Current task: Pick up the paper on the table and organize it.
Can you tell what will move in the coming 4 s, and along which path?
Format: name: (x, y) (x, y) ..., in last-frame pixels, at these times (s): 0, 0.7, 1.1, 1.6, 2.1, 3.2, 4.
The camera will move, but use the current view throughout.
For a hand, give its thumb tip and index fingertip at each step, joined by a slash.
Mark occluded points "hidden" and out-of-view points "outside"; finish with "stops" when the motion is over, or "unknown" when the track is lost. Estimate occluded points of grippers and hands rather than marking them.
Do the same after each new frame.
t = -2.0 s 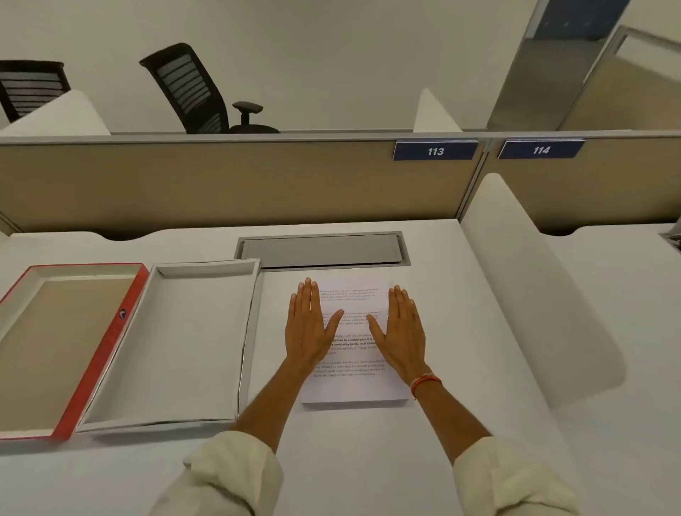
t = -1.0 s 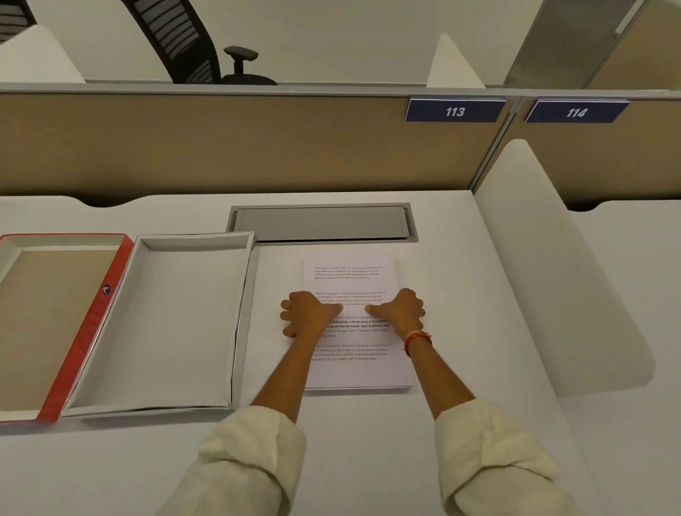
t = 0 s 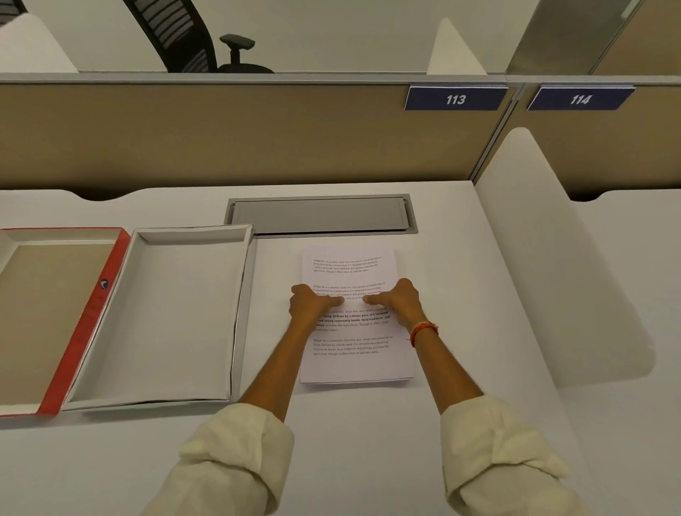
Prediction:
stack of printed white paper: (352, 312) (356, 272) (365, 271) (368, 278) (368, 276) (361, 265) (309, 279)
left hand: (342, 299)/(311, 293) (337, 264)/(309, 255) (342, 266)/(311, 253) (347, 280)/(309, 251) (352, 284)/(312, 253) (338, 259)/(307, 238) (290, 264)/(262, 244)
right hand: (364, 300)/(379, 292) (371, 262)/(404, 242) (382, 265)/(419, 246) (382, 283)/(419, 255) (379, 276)/(419, 251) (380, 252)/(414, 241) (330, 259)/(352, 250)

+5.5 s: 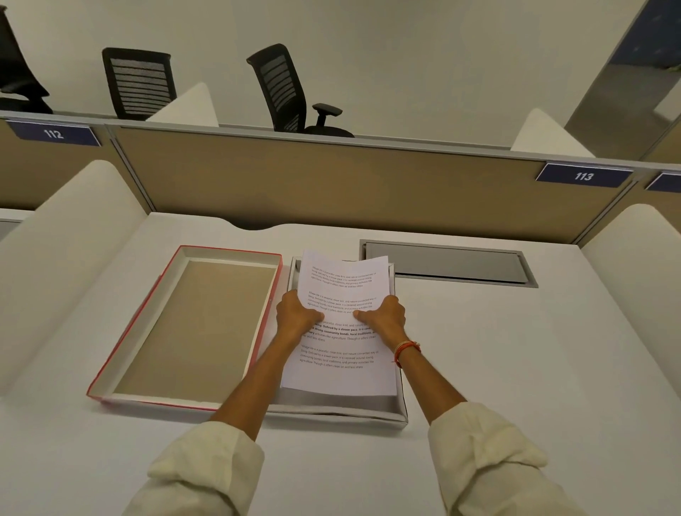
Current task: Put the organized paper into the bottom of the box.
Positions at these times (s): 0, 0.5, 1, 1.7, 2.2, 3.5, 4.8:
left hand: (325, 319)/(315, 302) (325, 321)/(315, 308) (323, 322)/(315, 309) (322, 326)/(311, 311) (324, 325)/(305, 314) (325, 327)/(305, 318) (345, 358)/(339, 358)
right hand: (356, 312)/(370, 303) (355, 314)/(368, 309) (355, 322)/(364, 315) (362, 328)/(367, 318) (362, 326)/(368, 315) (368, 329)/(379, 321) (351, 272)/(349, 268)

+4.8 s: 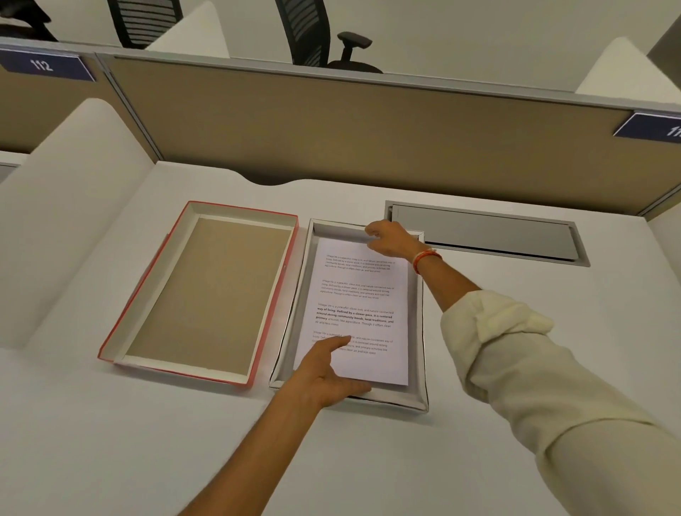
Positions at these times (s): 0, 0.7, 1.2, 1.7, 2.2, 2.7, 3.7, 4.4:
left hand: (361, 344)/(355, 342) (359, 336)/(361, 343) (357, 331)/(361, 339) (356, 330)/(358, 338) (353, 330)/(356, 342) (350, 332)/(357, 346) (337, 293)/(329, 287) (341, 305)/(314, 283)
right hand: (373, 243)/(370, 238) (368, 237)/(367, 248) (367, 238)/(366, 249) (367, 238)/(365, 247) (370, 240)/(363, 250) (370, 242)/(363, 251) (390, 260)/(390, 246) (397, 314)/(398, 308)

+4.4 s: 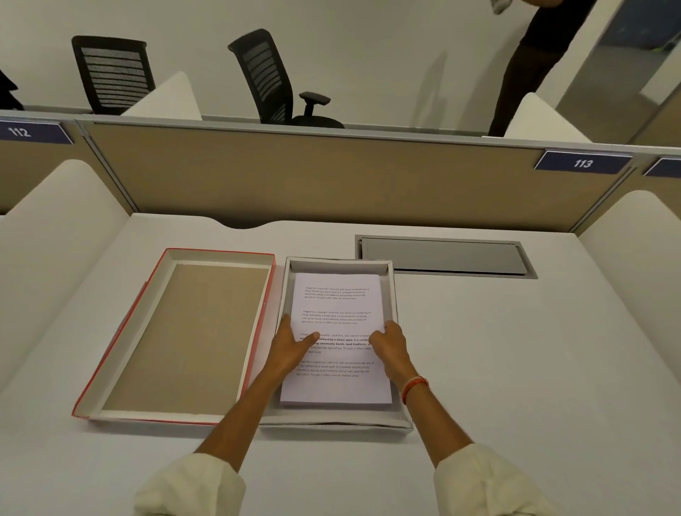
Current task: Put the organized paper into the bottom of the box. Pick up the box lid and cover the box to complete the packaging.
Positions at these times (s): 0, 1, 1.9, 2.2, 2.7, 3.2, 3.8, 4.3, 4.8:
stack of printed white paper: (337, 334) (335, 336) (322, 339) (322, 339) (322, 339) (322, 339) (322, 339) (322, 339) hidden
red-edged cardboard box lid: (189, 334) (189, 334) (189, 334) (192, 336) (191, 335) (187, 323) (209, 314) (230, 308) (301, 322)
left hand: (322, 333)/(294, 316) (319, 336)/(298, 320) (153, 336)/(134, 310) (112, 365)/(95, 341) (82, 384)/(92, 362) (69, 357)/(72, 330) (127, 327)/(119, 308) (191, 308)/(197, 321) (246, 321)/(249, 307)
right hand: (375, 337)/(375, 331) (371, 331)/(374, 327) (256, 343)/(262, 313) (231, 363)/(251, 332) (239, 381)/(238, 357) (157, 302)/(179, 293) (151, 279)/(157, 271) (237, 261)/(244, 250) (374, 274)/(363, 289)

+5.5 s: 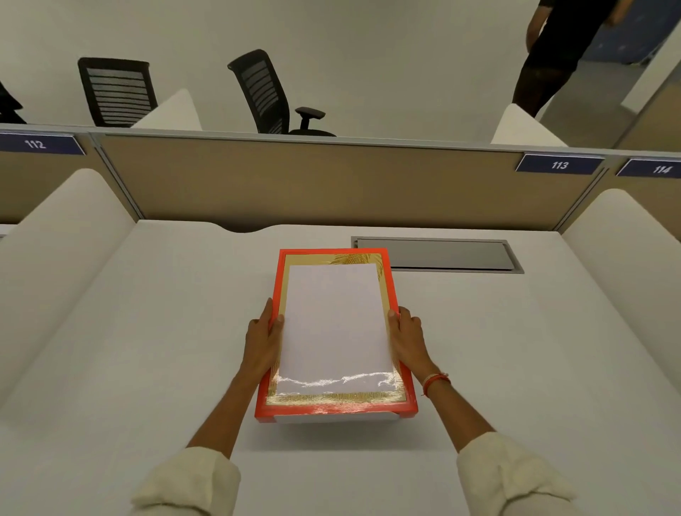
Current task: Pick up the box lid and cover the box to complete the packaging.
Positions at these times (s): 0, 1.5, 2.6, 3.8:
left hand: (282, 312)/(269, 299) (286, 317)/(270, 296) (320, 314)/(301, 289) (320, 320)/(301, 296)
right hand: (392, 310)/(392, 311) (386, 315)/(392, 312) (353, 315)/(375, 291) (350, 321)/(372, 297)

